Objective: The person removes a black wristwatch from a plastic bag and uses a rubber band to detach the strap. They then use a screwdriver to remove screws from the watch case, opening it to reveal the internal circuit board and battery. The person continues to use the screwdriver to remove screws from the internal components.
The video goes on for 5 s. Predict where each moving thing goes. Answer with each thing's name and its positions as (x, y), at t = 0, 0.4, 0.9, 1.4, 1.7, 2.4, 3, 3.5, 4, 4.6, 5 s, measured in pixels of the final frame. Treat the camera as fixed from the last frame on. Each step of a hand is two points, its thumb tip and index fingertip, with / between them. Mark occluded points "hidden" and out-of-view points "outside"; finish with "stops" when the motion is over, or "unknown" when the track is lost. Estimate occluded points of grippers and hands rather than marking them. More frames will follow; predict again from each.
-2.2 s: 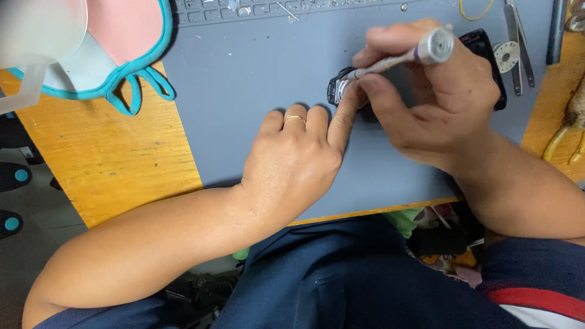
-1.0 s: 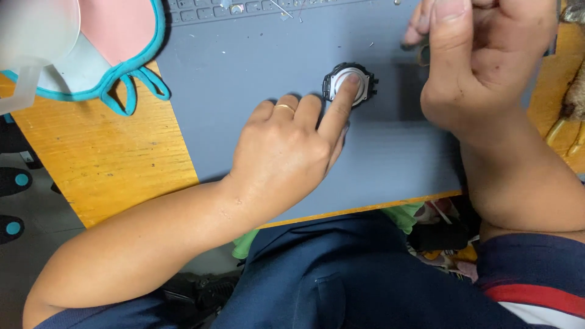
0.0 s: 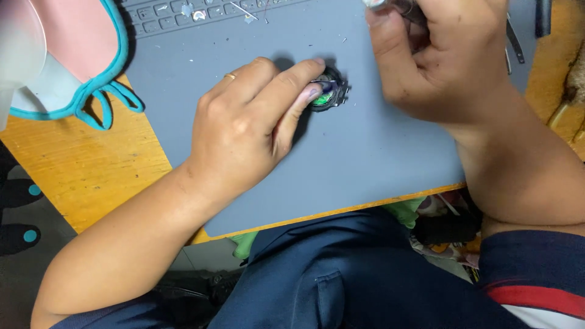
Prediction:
silver precision screwdriver with purple band: (398, 7) (370, 70) (327, 100) (373, 129) (394, 125) (383, 137) (395, 117) (408, 119) (485, 44) (445, 81) (376, 141)
black watch case: (324, 88) (315, 87) (310, 89) (321, 94) (321, 70) (339, 91) (339, 96) (338, 91) (330, 75) (325, 64) (329, 79)
silver and blue watch back cover: (323, 87) (312, 153) (307, 148) stops
green watch circuit module: (323, 96) (323, 96) (309, 88) (320, 94) (322, 71) (343, 91) (340, 100) (344, 94) (371, 78) (361, 83) (361, 83)
left hand: (310, 84)/(318, 63) (309, 141)/(285, 144) (281, 98)/(261, 111) (321, 107)/(333, 69) (324, 97)/(330, 39) (332, 117)/(337, 55) (338, 122)/(347, 60) (336, 123)/(343, 55) (326, 106)/(339, 37) (323, 101)/(319, 25) (327, 111)/(324, 41)
right hand: (384, 7)/(393, 25) (342, 76)/(366, 62) (318, 112)/(348, 84) (324, 123)/(380, 114) (344, 84)/(388, 109) (352, 94)/(394, 110) (352, 82)/(393, 105) (356, 94)/(399, 114) (386, 82)/(451, 89) (375, 84)/(430, 106) (346, 117)/(381, 132)

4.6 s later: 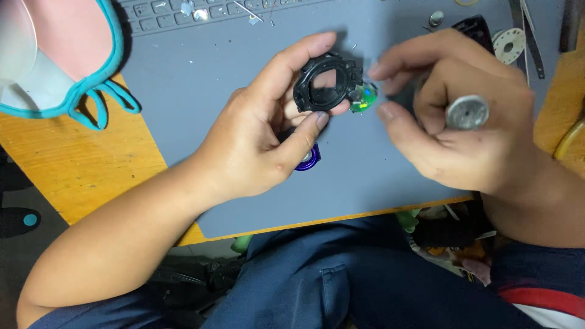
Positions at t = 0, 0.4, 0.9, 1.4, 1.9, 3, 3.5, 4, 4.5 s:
silver precision screwdriver with purple band: (457, 111) (378, 167) (384, 162) (384, 176) (386, 165) (439, 138) (458, 119) (504, 92) (503, 42)
black watch case: (328, 83) (332, 96) (337, 102) (343, 105) (344, 114) (330, 95) (346, 109) (344, 105) (302, 98)
black plastic spacer ring: (327, 84) (334, 97) (339, 103) (343, 106) (344, 115) (395, 62) (397, 67) stops
left hand: (324, 120)/(324, 40) (328, 128)/(328, 56) (330, 133)/(332, 63) (333, 137)/(332, 69) (335, 142)/(340, 77) (328, 126)/(334, 55) (333, 132)/(342, 67) (325, 128)/(336, 78) (293, 93)/(291, 65)
right hand: (381, 106)/(438, 136) (347, 140)/(384, 157) (345, 134)/(381, 157) (357, 128)/(392, 154) (354, 136)/(384, 150) (413, 82)/(430, 132) (372, 118)/(432, 139) (404, 102)/(473, 122) (487, 35)/(478, 19)

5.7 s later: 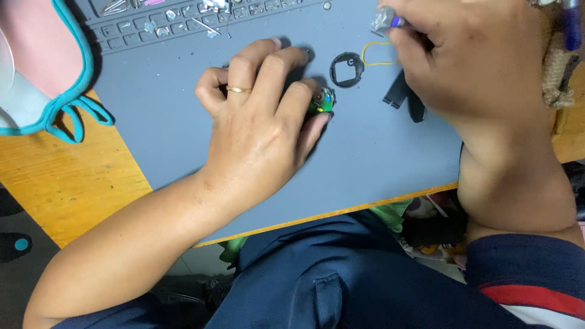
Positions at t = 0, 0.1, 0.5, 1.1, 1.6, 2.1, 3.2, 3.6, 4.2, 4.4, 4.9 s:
silver precision screwdriver with purple band: (402, 23) (393, 25) (414, 71) (377, 77) (373, 89) (368, 84) (382, 65) (355, 110) (401, 41) (374, 78) (371, 84)
green watch circuit module: (321, 101) (324, 103) (328, 99) (323, 92) (320, 87) (324, 97) (300, 69) (310, 96) (308, 103) (307, 104) (309, 100)
silver button battery: hidden hidden (371, 55) (338, 81) (332, 78) hidden (345, 74) (340, 83) (333, 94) stops
black watch strap: (405, 94) (406, 93) (377, 81) stops
left hand: (322, 111)/(310, 88) (317, 105)/(312, 90) (318, 99)/(324, 88) (317, 97)/(318, 74) (317, 98)/(312, 67) (318, 105)/(320, 65) (304, 91)/(288, 38) (308, 105)/(307, 69) (306, 116)/(304, 76) (296, 116)/(295, 78) (301, 107)/(293, 82)
right hand: (400, 23)/(403, 14) (392, 24)/(380, 5) (374, 42)/(381, 48) (340, 75)/(343, 69) (342, 82)/(340, 75) (340, 84)/(343, 79) (350, 72)/(355, 66) (342, 107)/(343, 102) (375, 52)/(366, 40) (337, 91)/(348, 67) (335, 99)/(350, 71)

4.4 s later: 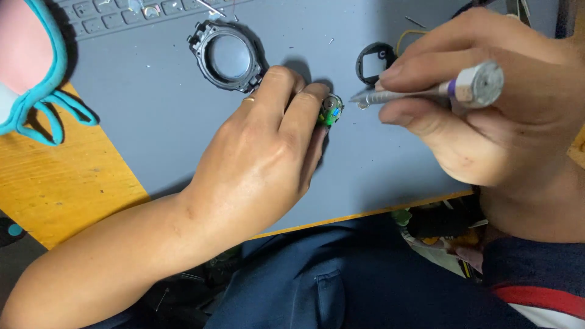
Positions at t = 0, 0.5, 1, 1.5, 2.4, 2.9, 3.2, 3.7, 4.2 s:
silver precision screwdriver with purple band: (425, 92) (417, 96) (406, 108) (404, 119) (405, 105) (405, 100) (401, 99) (409, 87) (448, 68)
left hand: (319, 127)/(321, 82) (325, 117)/(317, 86) (328, 116)/(320, 88) (328, 117)/(318, 95) (328, 120)/(314, 102) (337, 115)/(319, 91) (336, 113)/(330, 83) (336, 112)/(327, 86) (338, 113)/(332, 83)
right hand: (376, 104)/(392, 74) (368, 110)/(392, 78) (364, 120)/(376, 87) (361, 130)/(370, 101) (372, 102)/(394, 69) (385, 89)/(376, 80) (373, 95)/(377, 80) (381, 80)/(397, 60) (421, 66)/(421, 56)

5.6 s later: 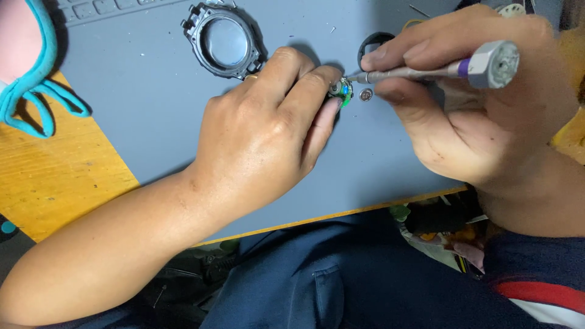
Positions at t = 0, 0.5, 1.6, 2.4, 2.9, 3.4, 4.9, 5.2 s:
silver precision screwdriver with purple band: (425, 71) (425, 16) (405, 92) (398, 91) (383, 89) (382, 89) (398, 97) (397, 95)
green watch circuit module: (340, 91) (340, 92) (349, 93) (348, 100) (344, 103) (339, 104) (351, 108) (352, 107)
left hand: (332, 95)/(333, 72) (338, 104)/(330, 75) (346, 97)/(341, 73) (341, 101)/(334, 92) (341, 102)/(329, 95) (338, 103)/(327, 94) (342, 120)/(339, 116) (341, 118)/(342, 112)
right hand: (381, 79)/(428, 53) (399, 19)/(433, 8) (398, 92)/(398, 87) (377, 97)/(387, 81) (365, 94)/(374, 81) (362, 95)/(370, 83) (381, 92)/(381, 93) (381, 90)/(381, 90)

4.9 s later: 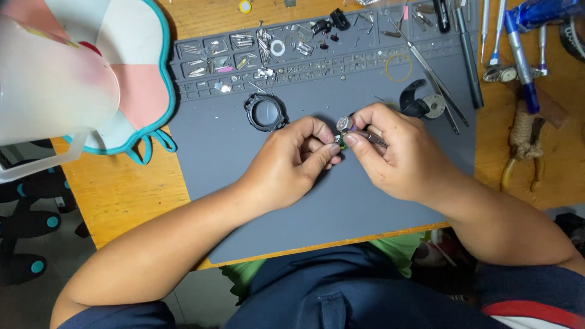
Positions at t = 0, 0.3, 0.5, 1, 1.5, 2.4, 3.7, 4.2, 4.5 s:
silver precision screwdriver with purple band: (365, 133) (364, 133) (361, 132) (361, 133) (363, 131) (375, 125) (410, 145) (406, 140) (408, 140)
green watch circuit module: (339, 140) (340, 139) (339, 137) (339, 138) (340, 137) (341, 131) (338, 122) stops
left hand: (335, 147)/(333, 145) (334, 145)/(334, 142) (334, 144)/(329, 144) (335, 141)/(330, 138) (334, 134)/(332, 131) (329, 132)/(330, 119) (323, 124)/(336, 106) (325, 127)/(334, 107) (328, 130)/(335, 110)
right hand: (355, 130)/(356, 132) (355, 130)/(355, 130) (350, 137)/(354, 127) (356, 134)/(352, 126) (350, 128)/(349, 125) (362, 119)/(362, 119) (398, 152)/(404, 140) (407, 149)/(415, 154) (408, 146)/(414, 153)

